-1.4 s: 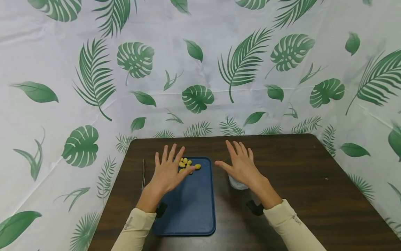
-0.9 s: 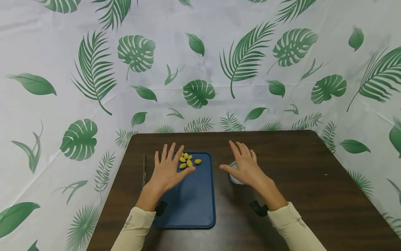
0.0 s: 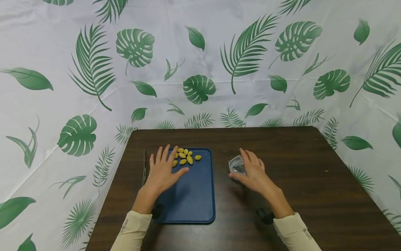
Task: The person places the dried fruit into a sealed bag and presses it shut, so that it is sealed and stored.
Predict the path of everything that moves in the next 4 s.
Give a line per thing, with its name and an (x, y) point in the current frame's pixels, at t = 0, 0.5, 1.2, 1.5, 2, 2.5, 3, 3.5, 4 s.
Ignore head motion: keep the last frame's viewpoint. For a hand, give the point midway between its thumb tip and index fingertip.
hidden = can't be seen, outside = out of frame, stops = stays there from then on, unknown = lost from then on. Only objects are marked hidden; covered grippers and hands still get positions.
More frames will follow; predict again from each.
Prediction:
right hand: (237, 161) (242, 162) (244, 164) (244, 165) (244, 168) stops

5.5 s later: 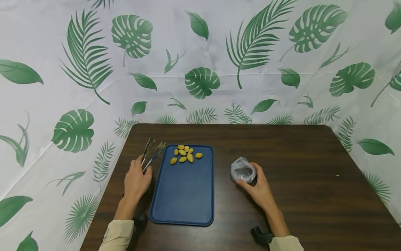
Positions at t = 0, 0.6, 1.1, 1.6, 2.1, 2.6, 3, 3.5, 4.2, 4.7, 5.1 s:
metal tongs: (142, 166) (148, 167) (151, 170) (152, 172) (153, 175) (153, 175) (152, 176) (154, 173) (158, 172) (163, 174) (166, 172)
yellow oval dried fruit: (174, 161) (174, 161) (174, 161) (174, 161) (174, 161) (172, 160) (173, 159) (175, 155) (181, 155) (186, 156) (190, 155)
left hand: (148, 160) (156, 162) (158, 166) (159, 167) (160, 169) (160, 171) (160, 170) (163, 168) (166, 168) (170, 170) (174, 169)

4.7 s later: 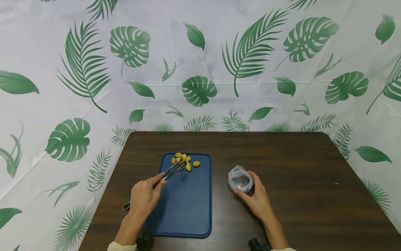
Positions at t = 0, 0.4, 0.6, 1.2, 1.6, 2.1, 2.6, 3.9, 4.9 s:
metal tongs: (159, 182) (162, 180) (164, 181) (170, 182) (174, 183) (180, 183) (185, 184) (198, 183) (210, 182)
yellow oval dried fruit: (183, 164) (186, 163) (188, 164) (196, 165) (200, 167) (205, 169) (211, 170) (224, 172) (236, 174)
left hand: (167, 178) (170, 177) (172, 177) (179, 178) (184, 179) (189, 181) (194, 181) (208, 181) (219, 180)

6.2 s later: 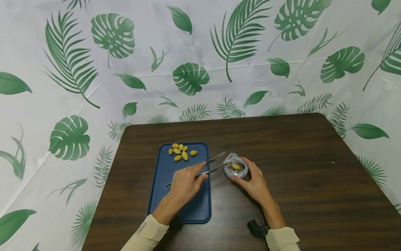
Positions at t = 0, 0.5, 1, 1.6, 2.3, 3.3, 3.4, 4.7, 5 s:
metal tongs: (200, 170) (191, 168) (188, 169) (180, 169) (179, 167) (176, 165) (176, 165) (177, 172) (177, 171)
left hand: (210, 169) (201, 166) (197, 166) (189, 165) (185, 163) (184, 160) (184, 160) (185, 168) (185, 168)

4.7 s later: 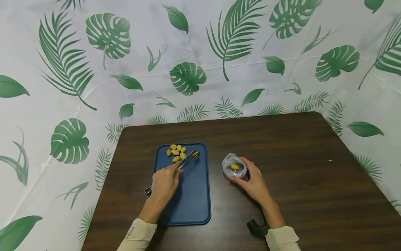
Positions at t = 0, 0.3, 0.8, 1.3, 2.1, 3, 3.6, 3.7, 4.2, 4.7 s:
metal tongs: (175, 169) (175, 168) (178, 166) (181, 166) (189, 167) (198, 168) (202, 170) (202, 170) (204, 170) (206, 171)
yellow oval dried fruit: (195, 153) (196, 151) (201, 147) (205, 148) (214, 151) (224, 154) (228, 157) (228, 157) (230, 158) (233, 160)
left hand: (184, 165) (184, 164) (186, 162) (189, 162) (197, 165) (207, 166) (212, 168) (212, 168) (214, 168) (216, 169)

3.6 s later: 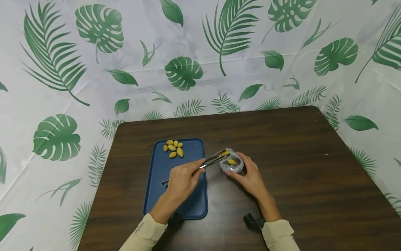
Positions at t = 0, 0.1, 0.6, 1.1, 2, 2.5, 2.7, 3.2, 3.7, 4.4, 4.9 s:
metal tongs: (199, 167) (199, 167) (201, 167) (202, 168) (195, 166) (190, 167) (187, 168) (183, 167) (177, 167) (173, 167) (169, 167)
yellow oval dried fruit: (225, 153) (225, 154) (227, 154) (229, 156) (227, 164) stops
left hand: (208, 165) (209, 165) (210, 165) (212, 165) (204, 164) (199, 164) (197, 164) (192, 164) (187, 163) (183, 164) (178, 163)

